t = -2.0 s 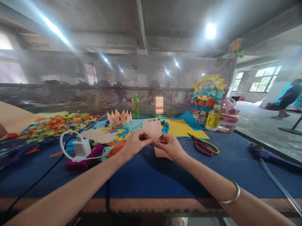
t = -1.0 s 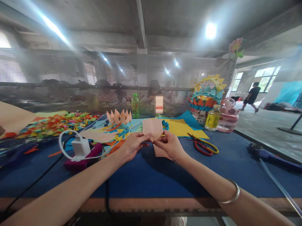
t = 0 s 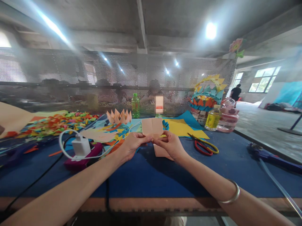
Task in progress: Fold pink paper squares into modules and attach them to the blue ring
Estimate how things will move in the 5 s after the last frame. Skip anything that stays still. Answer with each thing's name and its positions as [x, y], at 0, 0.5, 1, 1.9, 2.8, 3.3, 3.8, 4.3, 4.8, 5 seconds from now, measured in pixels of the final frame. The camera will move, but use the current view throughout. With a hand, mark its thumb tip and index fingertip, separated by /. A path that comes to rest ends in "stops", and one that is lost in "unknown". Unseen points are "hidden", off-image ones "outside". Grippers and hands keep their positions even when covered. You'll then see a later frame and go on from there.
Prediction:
left hand: [156, 138]/[152, 140] [156, 139]/[153, 139] [156, 140]/[154, 139] [156, 140]/[153, 140] [157, 140]/[154, 141] [157, 138]/[155, 142] [159, 140]/[157, 145] stops
right hand: [152, 140]/[157, 135] [152, 140]/[158, 137] [152, 141]/[157, 135] [152, 143]/[156, 135] [151, 141]/[156, 134] [158, 135]/[156, 133] [157, 136]/[159, 138] [158, 135]/[161, 139] [155, 137]/[160, 137] [155, 139]/[160, 134]

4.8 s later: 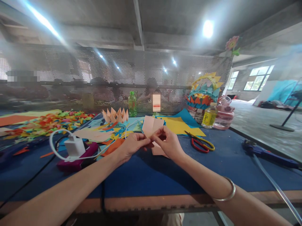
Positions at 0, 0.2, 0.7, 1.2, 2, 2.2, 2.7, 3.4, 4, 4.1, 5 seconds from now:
pink paper square: [152, 127] [152, 127] [151, 127] [152, 128] [152, 128] [152, 127] [153, 132] [149, 133] [149, 132] [148, 132] [149, 129]
left hand: [156, 140]/[153, 144] [156, 140]/[153, 144] [156, 139]/[152, 144] [157, 140]/[153, 145] [155, 141]/[152, 144] [153, 140]/[151, 144] [153, 145]/[149, 148] [147, 133]/[143, 134] [149, 135]/[147, 133] [149, 135]/[146, 133] [151, 136]/[152, 133]
right hand: [152, 136]/[156, 136] [151, 137]/[157, 133] [153, 135]/[157, 132] [153, 136]/[154, 138] [156, 135]/[160, 130] [154, 136]/[158, 130] [159, 129]/[165, 119] [156, 140]/[151, 133] [154, 141]/[149, 137] [152, 141]/[149, 137] [154, 134]/[154, 138]

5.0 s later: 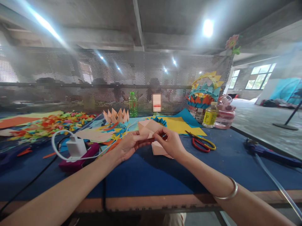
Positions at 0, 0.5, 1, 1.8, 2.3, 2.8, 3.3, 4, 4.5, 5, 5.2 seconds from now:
left hand: [152, 136]/[152, 133] [154, 137]/[153, 136] [153, 135]/[152, 135] [154, 136]/[153, 135] [153, 136]/[149, 141] [149, 131]/[145, 137] [149, 135]/[147, 132] [150, 133]/[146, 135] [151, 135]/[146, 136] [154, 138]/[149, 138] [154, 137]/[150, 138]
right hand: [154, 134]/[155, 138] [154, 134]/[155, 138] [152, 135]/[156, 129] [153, 135]/[158, 140] [153, 134]/[156, 141] [151, 138]/[152, 144] [161, 138]/[154, 123] [151, 139]/[149, 138] [153, 136]/[153, 136] [153, 135]/[157, 139] [152, 136]/[156, 139]

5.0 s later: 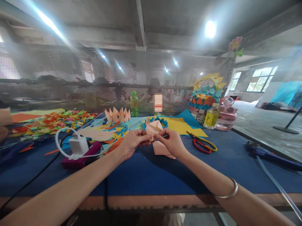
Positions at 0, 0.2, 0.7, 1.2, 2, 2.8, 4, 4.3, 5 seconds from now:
left hand: [156, 137]/[151, 138] [157, 137]/[152, 138] [156, 138]/[151, 138] [155, 138]/[149, 138] [160, 140]/[154, 146] [158, 140]/[154, 142] [156, 138]/[154, 138] [153, 134]/[149, 125] [151, 135]/[150, 137]
right hand: [155, 135]/[158, 138] [154, 135]/[158, 139] [153, 136]/[157, 140] [153, 134]/[156, 130] [155, 134]/[156, 136] [152, 136]/[155, 137] [153, 134]/[154, 136] [156, 134]/[157, 137] [153, 135]/[155, 140]

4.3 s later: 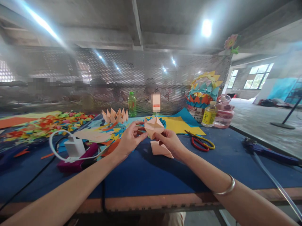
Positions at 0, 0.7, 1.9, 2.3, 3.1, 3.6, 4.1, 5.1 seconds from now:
left hand: [151, 134]/[147, 125] [149, 135]/[148, 137] [148, 137]/[148, 138] [150, 138]/[147, 135] [152, 134]/[148, 138] stops
right hand: [154, 134]/[154, 137] [150, 135]/[152, 140] [147, 141]/[151, 148] [147, 142]/[151, 148] [148, 140]/[150, 147] [147, 140]/[150, 148] [146, 142]/[150, 148] [148, 140]/[152, 145]

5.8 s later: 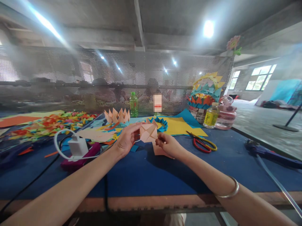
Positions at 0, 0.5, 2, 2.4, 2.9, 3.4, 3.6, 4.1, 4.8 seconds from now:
pink paper square: [149, 132] [151, 132] [151, 131] [152, 131] [153, 131] stops
left hand: [144, 125]/[147, 126] [152, 135]/[150, 136] [150, 137]/[154, 134] [154, 138]/[156, 135] [156, 138]/[156, 135] [155, 137]/[156, 132] [154, 137]/[156, 132] [155, 137]/[156, 133] [153, 136]/[153, 132]
right hand: [156, 140]/[157, 143] [161, 131]/[160, 132] [155, 135]/[155, 138] [157, 135]/[158, 139] [158, 135]/[159, 140] [156, 134]/[157, 137] stops

